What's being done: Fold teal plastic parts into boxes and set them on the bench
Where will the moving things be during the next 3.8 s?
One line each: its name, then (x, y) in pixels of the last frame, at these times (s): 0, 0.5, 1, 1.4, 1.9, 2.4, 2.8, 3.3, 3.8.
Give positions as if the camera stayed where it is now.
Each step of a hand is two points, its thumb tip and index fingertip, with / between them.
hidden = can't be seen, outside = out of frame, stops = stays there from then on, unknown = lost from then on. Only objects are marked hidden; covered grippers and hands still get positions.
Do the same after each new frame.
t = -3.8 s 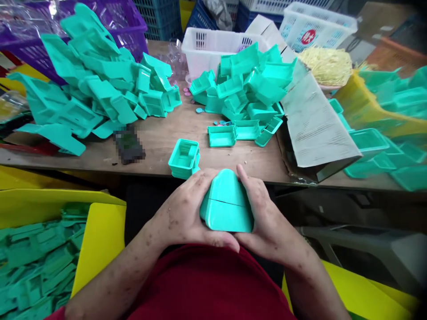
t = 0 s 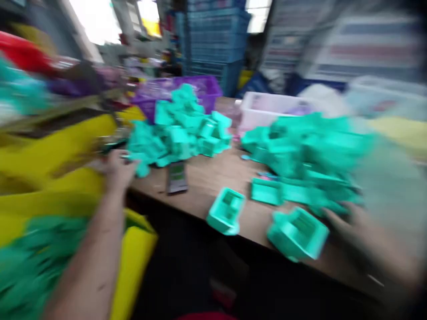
teal box half with rounded tab: hidden hidden (254, 254) (248, 264) (230, 272) (250, 268) (245, 270) (266, 257) (265, 257)
plain teal box half: hidden outside (305, 285) (300, 311) outside (293, 302) outside outside (308, 310)

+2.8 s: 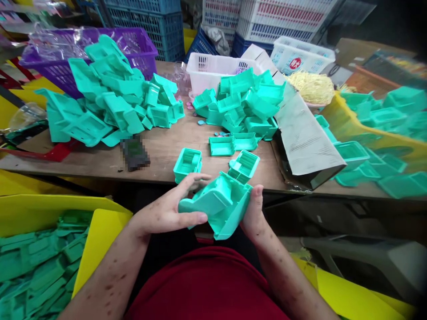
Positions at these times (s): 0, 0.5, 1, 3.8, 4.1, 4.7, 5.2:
teal box half with rounded tab: (207, 199) (220, 185) (220, 185) (224, 191) stops
plain teal box half: (235, 209) (236, 202) (238, 195) (241, 201) (244, 197) (251, 188) (247, 189)
left hand: (208, 218)/(212, 179) (224, 201)/(220, 165) (220, 200)/(217, 163) (227, 222)/(219, 175) (230, 226)/(218, 173) (226, 229)/(211, 172) (225, 225)/(218, 173)

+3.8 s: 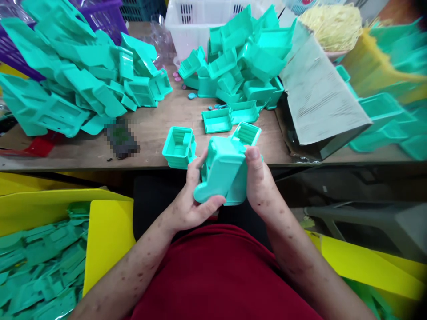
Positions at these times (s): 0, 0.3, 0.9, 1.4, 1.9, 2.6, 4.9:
teal box half with rounded tab: (218, 171) (216, 173) (214, 172) (213, 172) (208, 170) (212, 170) (203, 156)
plain teal box half: (238, 180) (241, 176) (247, 164) (243, 166) (234, 175) (236, 178) (204, 183)
left hand: (222, 204)/(209, 153) (225, 208)/(206, 150) (222, 212)/(197, 150) (220, 208)/(206, 151) (211, 196)/(205, 155) (217, 195)/(210, 154) (180, 200)/(187, 153)

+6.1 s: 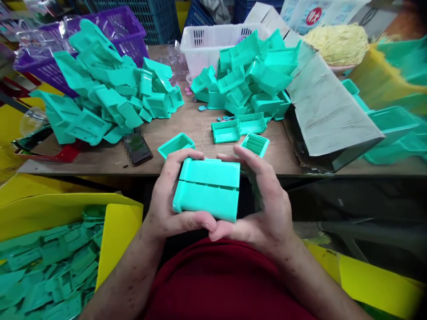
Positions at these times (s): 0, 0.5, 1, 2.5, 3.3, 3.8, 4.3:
teal box half with rounded tab: (209, 174) (215, 176) (213, 182) (211, 185) (234, 180) (236, 180) (240, 178)
plain teal box half: (206, 201) (214, 197) (219, 203) (215, 210) (245, 216) (248, 214) (251, 207)
left hand: (214, 236)/(202, 157) (206, 224)/(211, 164) (219, 197)/(222, 169) (235, 252)/(217, 164) unknown
right hand: (199, 242)/(229, 149) (194, 227)/(228, 167) (207, 201)/(219, 169) (213, 229)/(217, 170) (329, 191)/(250, 165) (301, 179)/(244, 159) (280, 180)/(247, 164)

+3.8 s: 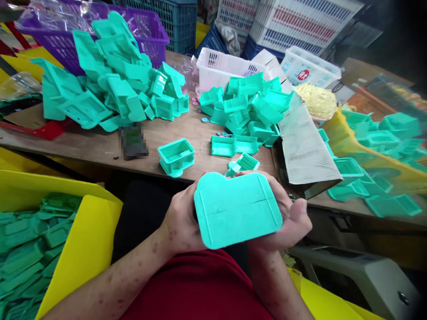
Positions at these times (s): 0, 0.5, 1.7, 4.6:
teal box half with rounded tab: (235, 192) (237, 191) (278, 179) (267, 170)
plain teal box half: (242, 224) (243, 218) (274, 191) (259, 171)
plain teal box half: (223, 146) (223, 146) (223, 146) (214, 152)
left hand: (235, 239)/(220, 180) (240, 241)/(224, 186) (174, 164)/(172, 142) (147, 119)/(149, 120)
right hand: (290, 200)/(247, 176) (272, 199)/(246, 180) (276, 178)/(299, 176) (221, 146)/(218, 140)

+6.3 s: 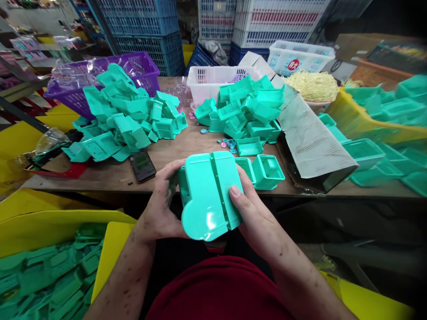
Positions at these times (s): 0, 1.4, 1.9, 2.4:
right hand: (228, 183)/(224, 163) (221, 193)/(219, 157) (223, 192)/(219, 159) (220, 196)/(218, 161)

